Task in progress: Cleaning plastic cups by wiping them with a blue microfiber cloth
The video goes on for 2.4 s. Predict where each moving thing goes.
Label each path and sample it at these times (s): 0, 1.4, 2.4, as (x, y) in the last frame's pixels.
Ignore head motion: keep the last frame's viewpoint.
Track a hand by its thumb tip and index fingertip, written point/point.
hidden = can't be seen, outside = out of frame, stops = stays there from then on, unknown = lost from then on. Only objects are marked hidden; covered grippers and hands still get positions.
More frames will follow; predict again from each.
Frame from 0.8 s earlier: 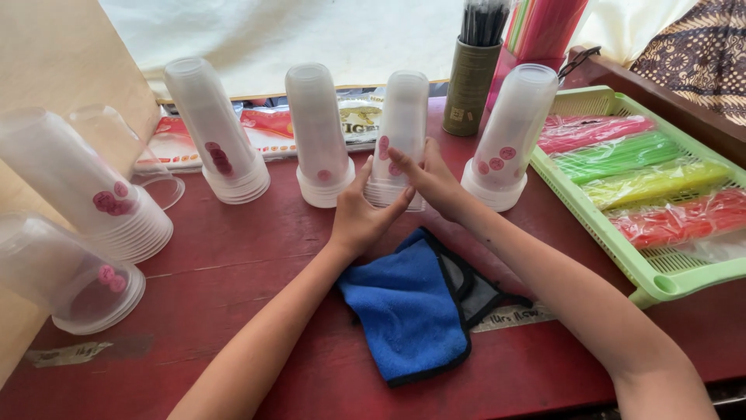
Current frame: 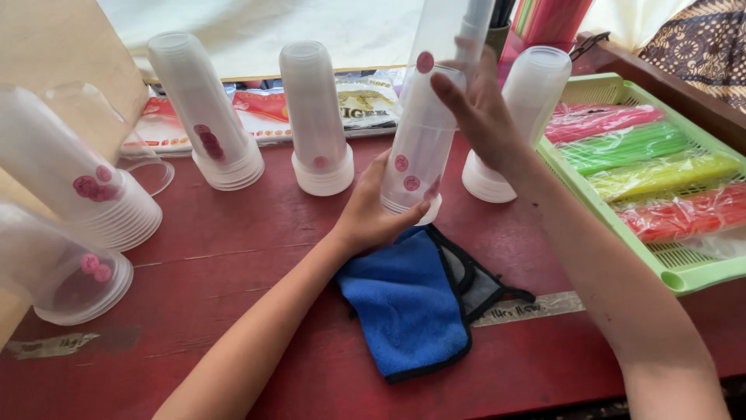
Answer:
single clear plastic cup: (445, 61) (373, 158) (313, 167)
short stack of clear plastic cups: (418, 157) (409, 138) (409, 138)
left hand: (427, 204)/(401, 144) (393, 218)/(337, 157) (295, 158)/(307, 151)
right hand: (438, 80)/(455, 46) (427, 161)/(411, 111) (366, 298)/(353, 245)

